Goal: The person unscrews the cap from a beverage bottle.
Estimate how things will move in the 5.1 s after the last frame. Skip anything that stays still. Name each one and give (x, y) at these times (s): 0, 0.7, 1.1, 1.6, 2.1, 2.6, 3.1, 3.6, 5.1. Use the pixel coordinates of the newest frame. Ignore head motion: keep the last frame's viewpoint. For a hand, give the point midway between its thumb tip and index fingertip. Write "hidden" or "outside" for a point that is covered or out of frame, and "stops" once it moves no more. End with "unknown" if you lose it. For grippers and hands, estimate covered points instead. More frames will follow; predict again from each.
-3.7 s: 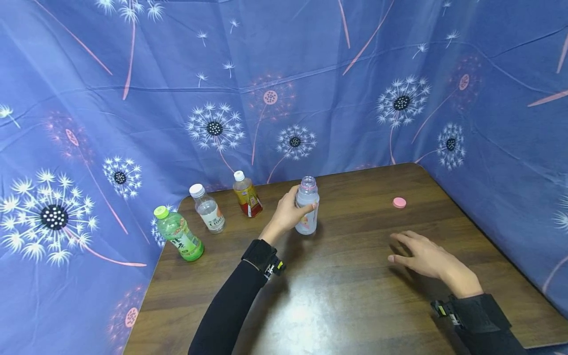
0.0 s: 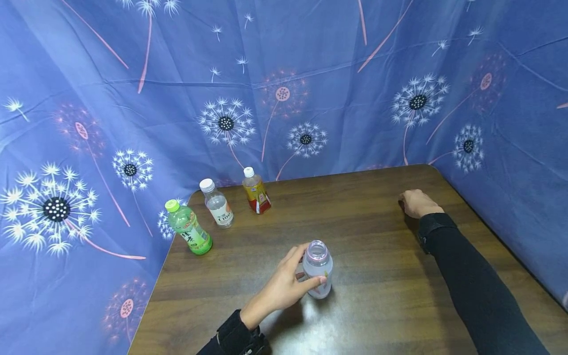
pink bottle cap: hidden (401, 201) (395, 200) (381, 206) (360, 215) (333, 233) (317, 252) stops
right hand: (407, 203) (404, 202) (397, 203) (381, 209) (357, 217) (330, 237) (315, 257) (314, 259) (314, 263)

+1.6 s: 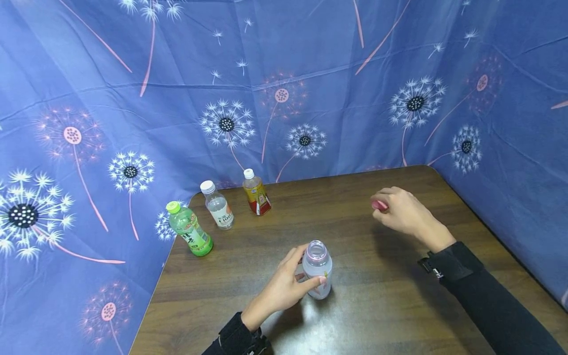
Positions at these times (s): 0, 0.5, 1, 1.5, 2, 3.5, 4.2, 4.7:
pink bottle cap: (380, 205) (359, 213) (332, 230) (317, 249) (316, 251) stops
right hand: (380, 208) (356, 215) (329, 235) (314, 255) (313, 257) (314, 261) (312, 259) (323, 260)

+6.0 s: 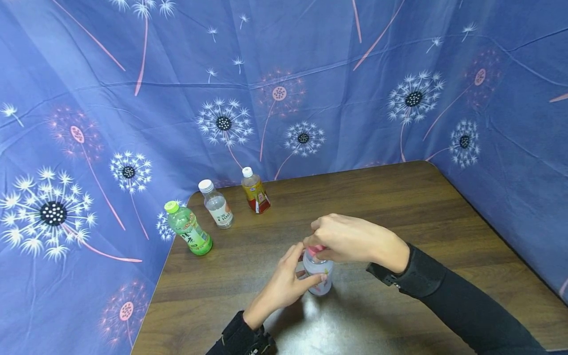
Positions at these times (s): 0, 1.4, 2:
translucent whitish drink bottle: (318, 271) (272, 237) (246, 219)
pink bottle cap: (315, 250) (265, 215) (235, 198)
left hand: (324, 262) (271, 226) (242, 209)
right hand: (317, 260) (341, 235) (371, 235)

